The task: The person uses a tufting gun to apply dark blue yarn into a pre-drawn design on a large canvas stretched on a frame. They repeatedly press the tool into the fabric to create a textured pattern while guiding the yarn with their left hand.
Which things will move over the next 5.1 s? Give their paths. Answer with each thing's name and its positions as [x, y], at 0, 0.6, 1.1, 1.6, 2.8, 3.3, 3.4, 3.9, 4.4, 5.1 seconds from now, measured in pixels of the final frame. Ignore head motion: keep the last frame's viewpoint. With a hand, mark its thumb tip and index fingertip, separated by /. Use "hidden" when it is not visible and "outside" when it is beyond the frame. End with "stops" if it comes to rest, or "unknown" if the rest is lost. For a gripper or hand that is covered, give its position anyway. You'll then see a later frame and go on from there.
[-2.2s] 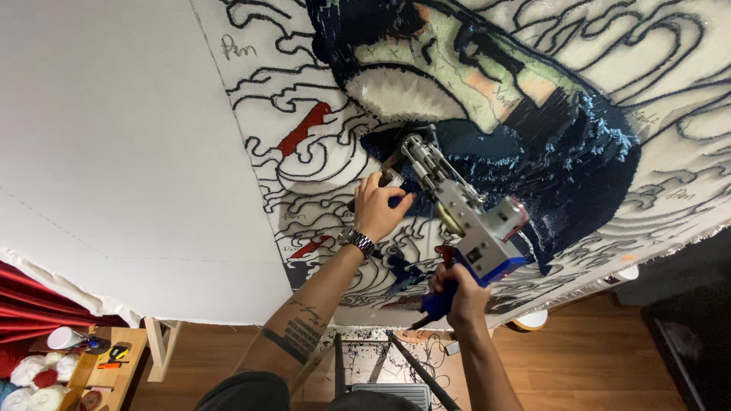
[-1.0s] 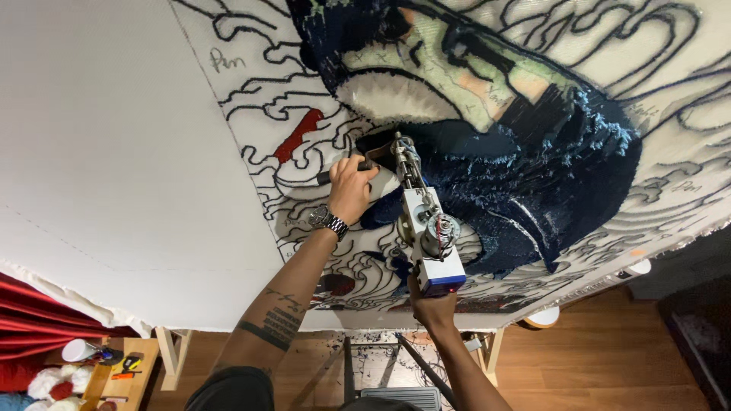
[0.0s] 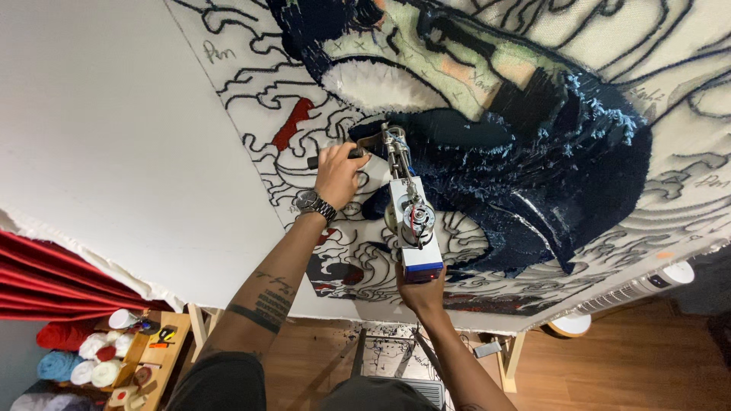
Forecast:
white and blue tufting gun: [411, 208] [416, 207] [415, 204] [442, 211] [432, 230] [428, 227] [425, 222] [402, 213] [430, 206] [411, 205]
left hand: [355, 168]/[368, 155] [353, 168]/[368, 154] [354, 160]/[368, 151] [408, 182]/[393, 173] [401, 206]/[404, 207] [396, 209]/[397, 211] [393, 207]/[392, 213] [374, 187]/[375, 196] [392, 180]/[385, 168] [383, 172]/[373, 158]
right hand: [398, 269]/[404, 260] [403, 264]/[410, 260] [401, 258]/[409, 263] [424, 277]/[432, 272] [423, 288]/[436, 266] [414, 278]/[426, 284] [410, 273]/[425, 264] [381, 275]/[402, 249] [399, 248]/[402, 252] [387, 264]/[396, 253]

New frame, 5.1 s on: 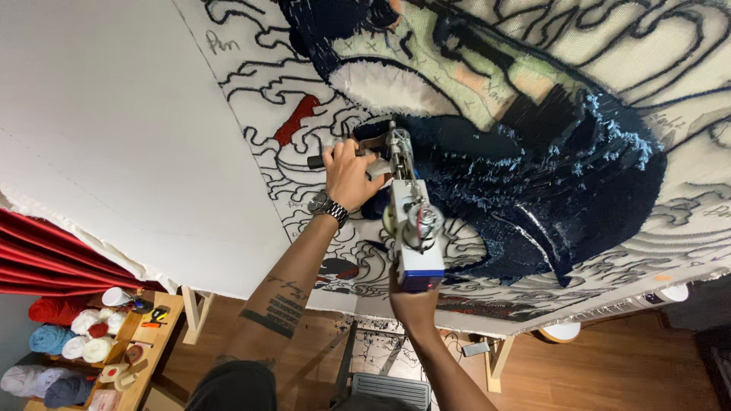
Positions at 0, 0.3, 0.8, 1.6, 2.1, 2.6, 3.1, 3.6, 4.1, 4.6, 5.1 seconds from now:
white and blue tufting gun: [412, 211] [409, 209] [407, 205] [440, 221] [477, 247] [503, 255] [497, 247] [476, 241] [467, 238] [467, 236] [451, 244]
left hand: [385, 175]/[375, 159] [384, 178]/[375, 148] [384, 175]/[375, 144] [410, 192]/[406, 181] [429, 220]/[431, 214] [420, 170]/[395, 135] [408, 206]/[413, 200] [418, 221]/[411, 207] stops
right hand: [383, 271]/[393, 261] [383, 276]/[392, 264] [380, 270]/[388, 262] [412, 278]/[420, 274] [465, 314]/[475, 304] [484, 321]/[490, 314] [489, 322]/[481, 292] [465, 307]/[474, 291] [460, 302]/[474, 290] [457, 298]/[465, 290] [449, 314]/[460, 292]

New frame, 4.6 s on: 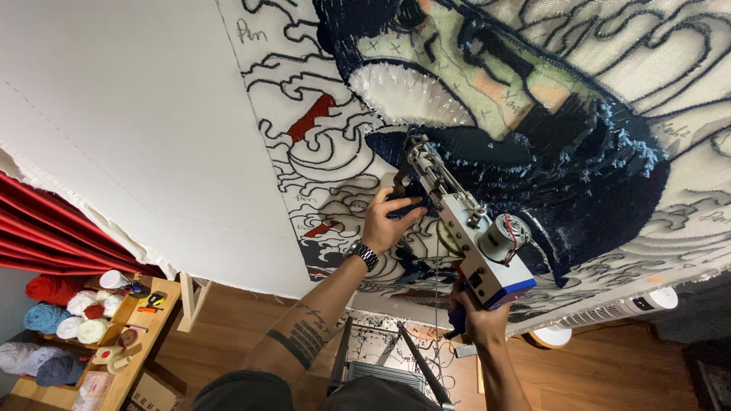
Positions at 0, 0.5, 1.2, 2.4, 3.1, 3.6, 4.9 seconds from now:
white and blue tufting gun: [468, 231] [452, 238] [448, 235] [426, 216] [397, 209] [404, 209] [407, 205]
left hand: [419, 212]/[411, 201] [417, 216]/[414, 202] [415, 212]/[411, 194] [390, 177]/[383, 171] [369, 152]/[369, 141] [369, 144]/[366, 134] [370, 142]/[368, 132]
right hand: [456, 289]/[463, 282] [446, 306]/[458, 285] [439, 301]/[451, 277] [398, 264]/[399, 265] [387, 265]/[403, 242] [371, 270]/[384, 266] [378, 266]/[385, 264]

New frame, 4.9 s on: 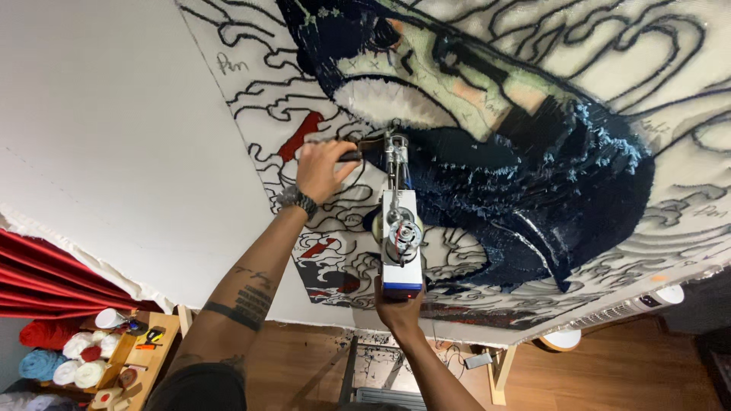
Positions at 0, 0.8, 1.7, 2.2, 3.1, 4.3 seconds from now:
white and blue tufting gun: [400, 219] [439, 264] [448, 280] [442, 269] [427, 252] [430, 226]
left hand: [358, 160]/[355, 151] [402, 231]/[393, 211] [418, 244]/[416, 237] [417, 249]/[415, 236] [394, 237]/[403, 234] [403, 207]/[400, 200]
right hand: [376, 283]/[383, 280] [419, 327]/[425, 322] [432, 343]/[434, 343] [426, 334]/[434, 324] [406, 321]/[420, 299] [419, 298]/[441, 279]

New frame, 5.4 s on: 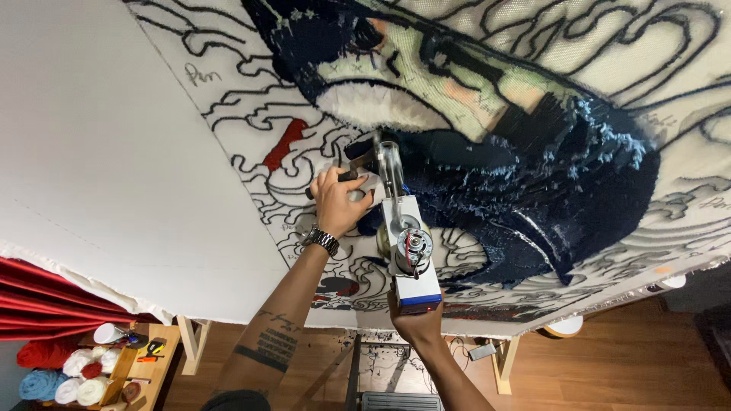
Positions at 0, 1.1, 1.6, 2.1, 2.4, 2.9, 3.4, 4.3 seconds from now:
white and blue tufting gun: [405, 231] [471, 253] [470, 264] [493, 274] [475, 268] [465, 258] [459, 255] [424, 236]
left hand: [372, 194]/[366, 177] [430, 225]/[414, 236] [430, 232]/[425, 227] [438, 247]/[433, 247] [427, 252]/[421, 254] [420, 253]/[413, 251] [420, 247]/[413, 245] [379, 208]/[368, 189]
right hand: [387, 296]/[393, 277] [454, 317]/[459, 316] [458, 336]/[452, 317] [473, 353]/[463, 322] [464, 343]/[456, 321] [449, 327]/[442, 306] [444, 321]/[450, 314] [393, 298]/[401, 303]

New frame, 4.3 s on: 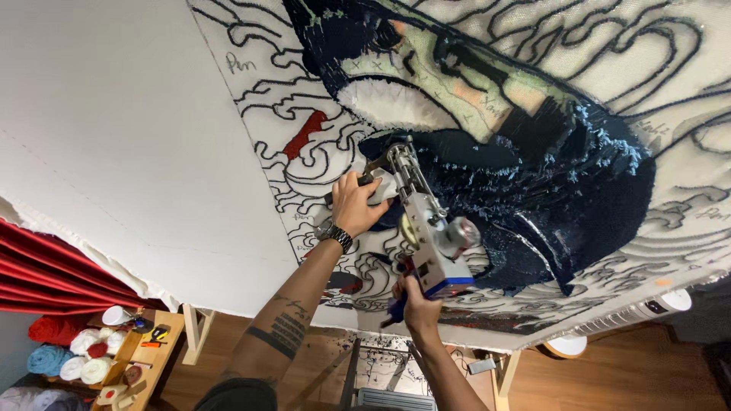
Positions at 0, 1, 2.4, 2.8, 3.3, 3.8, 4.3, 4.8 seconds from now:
white and blue tufting gun: [428, 228] [410, 219] [466, 260] [450, 246] [442, 243] [418, 231] [396, 219] [405, 219]
left hand: [387, 200]/[378, 183] [379, 187]/[370, 169] [426, 229]/[423, 227] [416, 223]/[415, 220] [413, 226]/[413, 219] [405, 207]/[396, 196] [380, 190]/[373, 178] [378, 183]/[370, 173]
right hand: [395, 284]/[402, 290] [389, 284]/[396, 275] [453, 322]/[457, 310] [443, 309]/[453, 304] [434, 308]/[448, 293] [401, 303]/[421, 282] [385, 293]/[394, 278] [393, 275]/[403, 278]

